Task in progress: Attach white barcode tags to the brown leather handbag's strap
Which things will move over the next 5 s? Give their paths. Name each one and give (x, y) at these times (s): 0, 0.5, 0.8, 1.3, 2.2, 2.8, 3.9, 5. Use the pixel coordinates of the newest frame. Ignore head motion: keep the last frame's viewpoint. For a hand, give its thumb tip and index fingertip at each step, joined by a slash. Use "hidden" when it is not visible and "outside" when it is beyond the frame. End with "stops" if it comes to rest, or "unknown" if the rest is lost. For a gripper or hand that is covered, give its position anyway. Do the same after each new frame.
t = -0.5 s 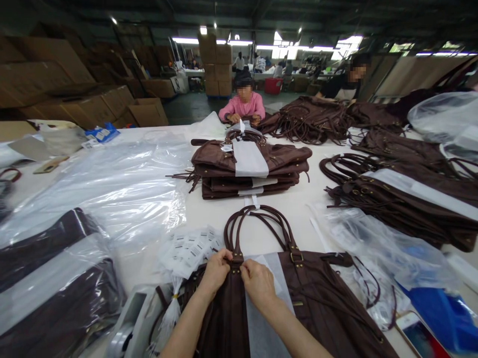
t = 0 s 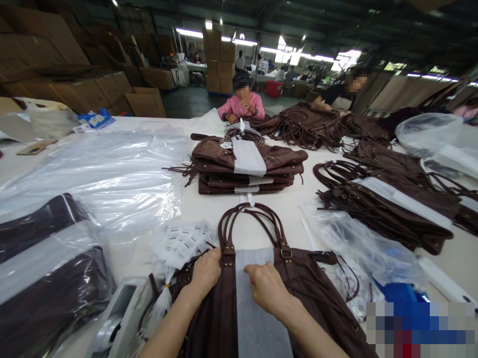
gray-white rectangular barcode tag: hidden (267, 305) (259, 313) (252, 312) (242, 308) stops
left hand: (215, 261)/(221, 260) (220, 268)/(227, 269) (223, 274)/(232, 272) (229, 273)/(233, 278) (235, 274)/(236, 279) (233, 272)/(235, 278) (231, 276)/(237, 279) (229, 279)/(236, 275)
right hand: (259, 283)/(248, 278) (249, 286)/(245, 277) (245, 283)/(247, 285) (247, 286)/(244, 284) (245, 282)/(241, 281) (240, 266)/(240, 271) (237, 272)/(236, 275) (242, 279)/(236, 276)

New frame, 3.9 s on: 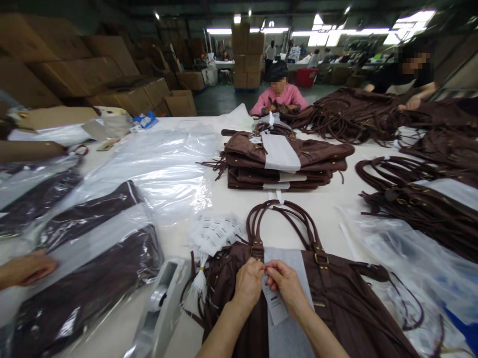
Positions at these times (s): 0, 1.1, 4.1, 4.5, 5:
gray-white rectangular barcode tag: (276, 303) (271, 303) (244, 290) stops
left hand: (260, 270)/(266, 275) (258, 273)/(264, 271) outside outside outside
right hand: (267, 268)/(265, 270) (272, 275)/(265, 272) outside outside outside

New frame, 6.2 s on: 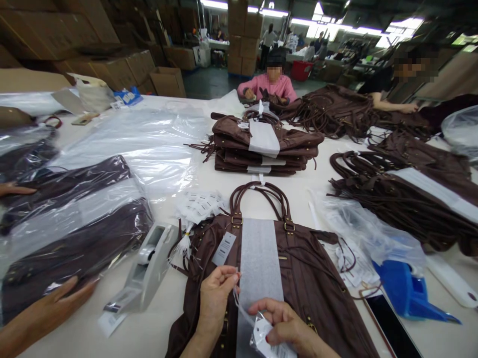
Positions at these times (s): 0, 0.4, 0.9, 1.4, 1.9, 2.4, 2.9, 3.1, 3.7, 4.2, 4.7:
white hang tag with ribbon loop: (269, 338) (270, 348) (272, 352) (291, 346) (286, 336) (262, 302) (269, 278) (264, 258) hidden hidden (247, 248)
left hand: (238, 274)/(235, 272) (244, 279)/(240, 276) (250, 288)/(246, 283) (257, 323)/(255, 298) (255, 307)/(248, 307) (255, 291)/(255, 296) (235, 232)/(236, 234) (229, 219)/(233, 218) (233, 221)/(235, 216) (234, 214)/(239, 214) (231, 215)/(233, 215)
right hand: (270, 349)/(251, 314) outside/(253, 321) outside/(258, 336) (288, 347)/(279, 334) (286, 342)/(277, 320) (252, 308)/(248, 267) (247, 239)/(245, 245) (247, 225)/(245, 230) (246, 223)/(247, 228) (239, 219)/(239, 224) (237, 225)/(237, 219)

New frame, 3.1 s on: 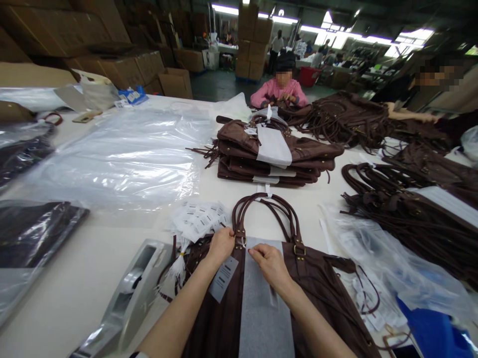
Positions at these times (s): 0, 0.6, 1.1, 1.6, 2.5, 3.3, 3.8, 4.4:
white hang tag with ribbon loop: (273, 296) hidden hidden (251, 278) (248, 267) (245, 253) (235, 259) (235, 255)
left hand: (231, 238)/(236, 237) (236, 242)/(239, 236) (238, 234)/(243, 233) (234, 234)/(236, 235) (229, 239)/(228, 238) (230, 253)/(228, 248) (234, 253)/(229, 253) (232, 269)/(230, 268)
right hand: (252, 249)/(250, 256) (251, 245)/(251, 251) (243, 239)/(242, 244) (241, 247)/(241, 239) (240, 248)/(239, 244) (245, 248)/(246, 242) (238, 257)/(239, 255) (238, 252)/(241, 252)

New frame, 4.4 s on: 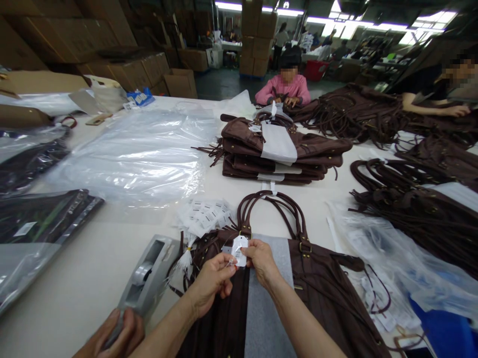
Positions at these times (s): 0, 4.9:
left hand: (237, 264)/(235, 264) (185, 205)/(182, 207)
right hand: (243, 249)/(246, 248) (369, 248)/(361, 245)

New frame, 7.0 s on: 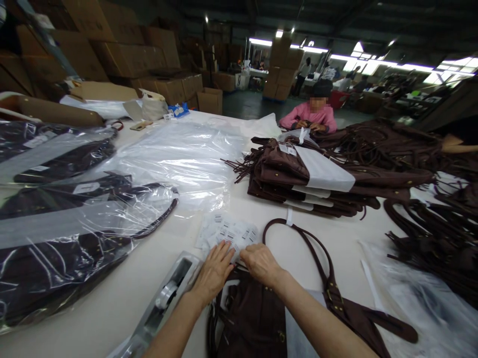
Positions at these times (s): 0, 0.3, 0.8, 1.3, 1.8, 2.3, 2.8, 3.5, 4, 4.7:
gray-white rectangular barcode tag: hidden (248, 256) hidden hidden hidden (300, 343) (289, 324) (275, 323) (278, 326) (281, 330)
left hand: (229, 264)/(236, 249) (218, 266)/(233, 250) (217, 268)/(232, 252) (257, 278)/(263, 276) (258, 280)/(266, 271) (257, 278)/(258, 283) (256, 293)/(256, 296) (258, 299)/(259, 303) (271, 302)/(274, 307) (275, 305)/(281, 312)
right hand: (244, 258)/(243, 261) (258, 255)/(252, 257) (283, 243)/(281, 247) (321, 311)/(317, 317) (319, 317)/(314, 323) (295, 334)/(293, 317) (298, 326)/(288, 311) (284, 327)/(276, 328) (283, 323)/(274, 319) (283, 305)/(280, 307)

